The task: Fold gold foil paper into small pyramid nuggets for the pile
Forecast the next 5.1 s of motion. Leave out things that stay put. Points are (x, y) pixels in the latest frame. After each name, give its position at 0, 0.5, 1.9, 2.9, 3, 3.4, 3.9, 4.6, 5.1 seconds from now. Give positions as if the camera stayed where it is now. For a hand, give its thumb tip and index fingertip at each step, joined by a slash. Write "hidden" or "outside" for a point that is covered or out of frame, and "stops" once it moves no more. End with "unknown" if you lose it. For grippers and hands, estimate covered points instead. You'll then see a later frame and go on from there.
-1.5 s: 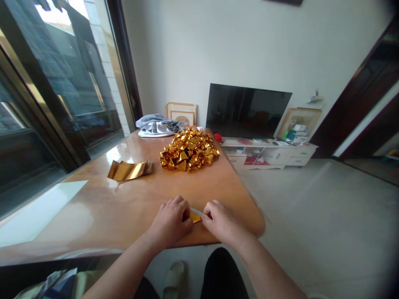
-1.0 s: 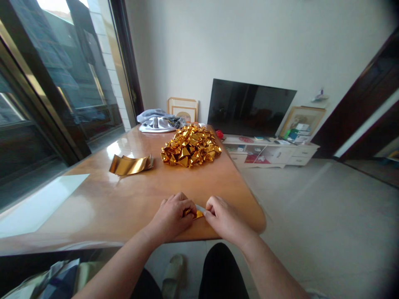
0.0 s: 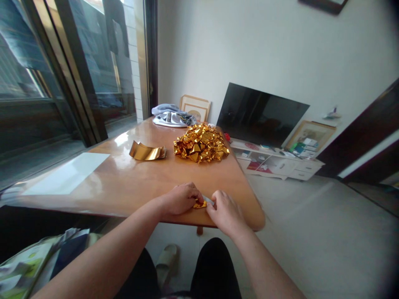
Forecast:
left hand: (195, 200)/(203, 204) (195, 203)/(203, 206) (192, 203)/(202, 206) (190, 198)/(198, 192) (190, 198)/(197, 193) (191, 198)/(195, 196) (192, 198)/(195, 197) (197, 203)/(197, 205) (196, 197)/(196, 196)
right hand: (212, 204)/(215, 203) (206, 205)/(214, 202) (204, 203)/(213, 199) (206, 202)/(210, 201) (206, 202)/(210, 201) (208, 202)/(209, 201) (207, 203)/(206, 201) (205, 207)/(204, 209) (209, 201)/(208, 202)

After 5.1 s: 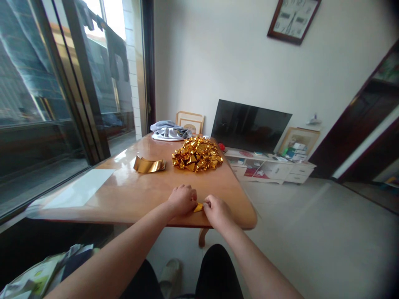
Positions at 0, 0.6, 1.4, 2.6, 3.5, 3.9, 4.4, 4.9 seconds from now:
small folded gold foil piece: (199, 208) (198, 207) (198, 202) (172, 249) (180, 250) stops
left hand: (196, 202)/(195, 201) (196, 204)/(194, 200) (195, 201)/(194, 195) (167, 245)/(166, 250) (176, 251)/(178, 254) (176, 252)/(177, 256) (179, 247)/(175, 254) (178, 248)/(176, 253)
right hand: (207, 205)/(206, 206) (206, 205)/(206, 206) (208, 197)/(210, 192) (179, 243)/(179, 239) (188, 247)/(186, 243) (189, 248)/(184, 248) (190, 241)/(187, 242) (192, 239)/(187, 240)

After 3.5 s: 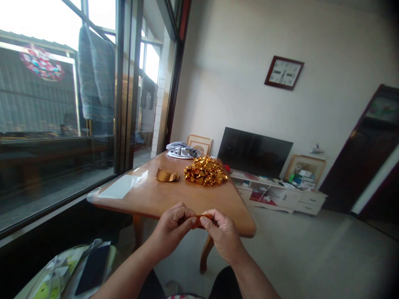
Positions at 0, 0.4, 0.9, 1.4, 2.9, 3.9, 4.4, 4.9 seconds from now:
left hand: (196, 219)/(196, 225) (197, 220)/(196, 226) (197, 220)/(194, 227) (197, 220)/(194, 227) (190, 217)/(190, 220) (188, 212)/(187, 219) (198, 218)/(193, 226) (195, 213)/(193, 220)
right hand: (203, 219)/(201, 221) (205, 218)/(200, 222) (205, 217)/(201, 222) (206, 216)/(201, 221) (205, 216)/(200, 218) (206, 213)/(201, 220) (206, 214)/(201, 223) (210, 212)/(207, 213)

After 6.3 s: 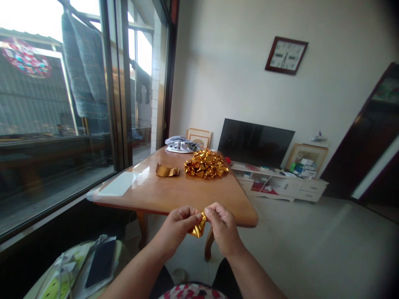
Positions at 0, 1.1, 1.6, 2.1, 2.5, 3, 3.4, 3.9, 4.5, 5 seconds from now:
small folded gold foil piece: (198, 226) (198, 224) (200, 225) (200, 218) (202, 215) (205, 216) (199, 221) (197, 222) (199, 230) (199, 227)
right hand: (208, 209)/(209, 219) (217, 205)/(215, 214) (209, 211)/(207, 219) (210, 208)/(208, 213) (208, 209)/(206, 214) (210, 212)/(211, 217) (214, 208)/(214, 216) (208, 211)/(206, 215) (207, 217)/(208, 220) (206, 215)/(207, 221)

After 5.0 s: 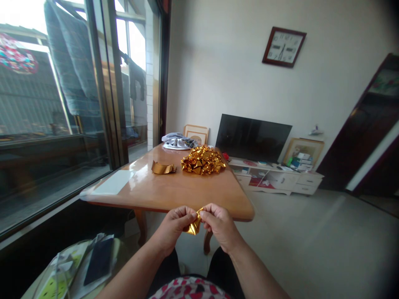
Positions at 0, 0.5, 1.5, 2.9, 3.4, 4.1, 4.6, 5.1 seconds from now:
small folded gold foil piece: (195, 223) (197, 225) (200, 211) (194, 227) (195, 229) (194, 221) (193, 221) (193, 224)
left hand: (197, 214)/(196, 221) (200, 213)/(199, 223) (194, 203)/(193, 212) (190, 212)/(188, 222) (190, 214)/(187, 220) (191, 212)/(189, 217) stops
right hand: (201, 211)/(203, 217) (205, 207)/(206, 218) (213, 201)/(210, 212) (192, 218)/(193, 225) (193, 218)/(194, 224) (196, 211)/(196, 219) stops

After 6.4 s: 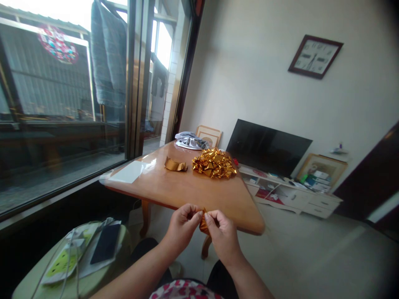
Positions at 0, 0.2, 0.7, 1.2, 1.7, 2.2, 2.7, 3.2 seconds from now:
small folded gold foil piece: (204, 223) (203, 223) (203, 220) (202, 226) (208, 229) (205, 232) (199, 223) (196, 219)
left hand: (204, 213)/(201, 219) (203, 213)/(200, 219) (205, 213)/(202, 219) (204, 212)/(200, 221) (203, 212)/(203, 218) (205, 213)/(202, 219) (197, 206)/(195, 214) (194, 203)/(192, 211)

